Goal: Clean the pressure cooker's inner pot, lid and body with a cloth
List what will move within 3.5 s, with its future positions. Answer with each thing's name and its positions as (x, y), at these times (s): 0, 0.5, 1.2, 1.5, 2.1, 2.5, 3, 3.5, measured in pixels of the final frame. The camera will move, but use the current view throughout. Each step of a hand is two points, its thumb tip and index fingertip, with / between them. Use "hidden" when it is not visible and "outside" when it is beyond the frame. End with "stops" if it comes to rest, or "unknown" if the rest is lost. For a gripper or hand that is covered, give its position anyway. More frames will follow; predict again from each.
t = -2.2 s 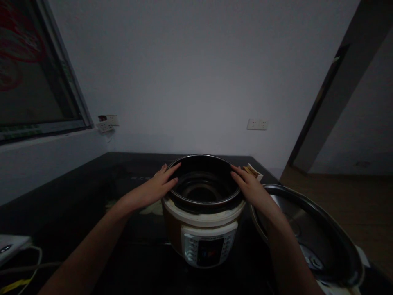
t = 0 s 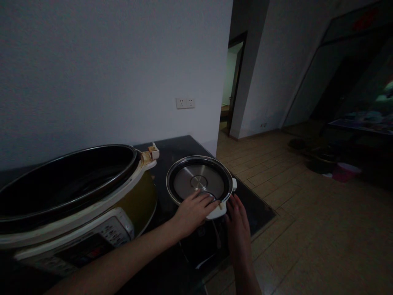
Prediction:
white and brown pressure cooker lid: (199, 184) (198, 183) (200, 183) (199, 185) (196, 165) (150, 138) (25, 121) (25, 132)
left hand: (207, 216)/(219, 203) (205, 213)/(217, 197) (208, 209)/(217, 188) (207, 210)/(217, 191) (202, 174)/(198, 154) outside/(34, 88) unknown
right hand: (237, 206)/(235, 195) (209, 207)/(210, 197) (207, 205)/(212, 191) (207, 204)/(208, 195) (216, 193)/(227, 176) (202, 130)/(201, 80) unknown

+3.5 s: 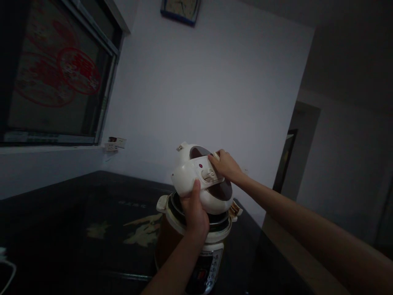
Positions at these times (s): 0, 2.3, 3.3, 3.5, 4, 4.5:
white and brown pressure cooker lid: (204, 178) (206, 173) (199, 198) (199, 199) (199, 204) (199, 204)
left hand: (196, 178)/(190, 173) (232, 194)/(225, 185) (168, 183)/(172, 180) (168, 183)/(173, 180) (170, 184)/(174, 182) (171, 184)/(176, 184)

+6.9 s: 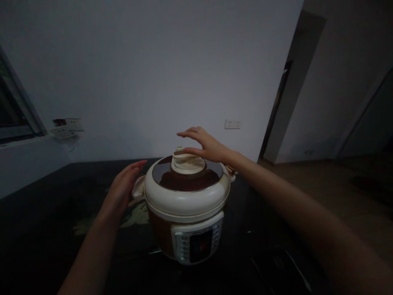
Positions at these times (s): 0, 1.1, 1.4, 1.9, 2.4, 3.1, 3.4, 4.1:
white and brown pressure cooker lid: (187, 181) (188, 180) (188, 180) (203, 175) (219, 171) (240, 165) (238, 164) (244, 167)
brown pressure cooker body with inner pot: (187, 230) (194, 228) (192, 229) (201, 221) (214, 211) (236, 201) (234, 201) (244, 204)
left hand: (143, 168)/(146, 163) (149, 174)/(151, 167) (149, 174)/(151, 167) (168, 171)/(168, 165) (187, 170)/(186, 161) (211, 165)/(211, 157) (210, 165)/(211, 157) (251, 234)/(268, 228)
right hand: (184, 150)/(178, 136) (228, 166)/(224, 164) (229, 166)/(225, 164) (239, 164)/(234, 162) (252, 161)/(247, 160) unknown

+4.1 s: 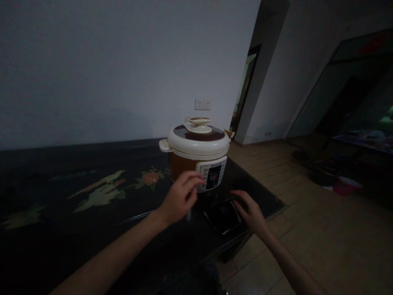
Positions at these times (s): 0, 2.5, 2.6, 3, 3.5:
right hand: (234, 202)/(231, 194) (137, 194)/(133, 189) stops

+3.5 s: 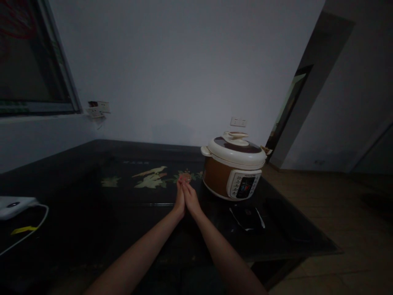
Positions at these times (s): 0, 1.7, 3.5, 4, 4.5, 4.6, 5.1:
right hand: (182, 183)/(177, 181) (183, 183)/(176, 182) (183, 183)/(176, 183) (183, 183)/(176, 184) (184, 183)/(178, 184) (184, 183)/(178, 185) (191, 185)/(189, 179)

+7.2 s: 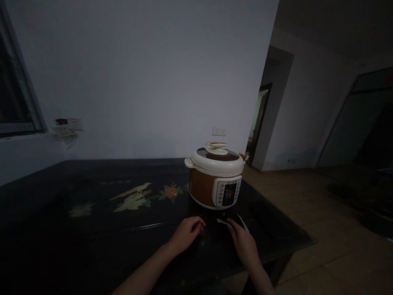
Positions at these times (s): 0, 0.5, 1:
black cloth with white edge: (232, 222) (196, 220) (130, 219)
left hand: (202, 225)/(206, 229) (193, 212)/(193, 203) (127, 208)/(130, 199)
right hand: (231, 227)/(226, 220) (187, 238)/(190, 217) (206, 227)/(204, 219)

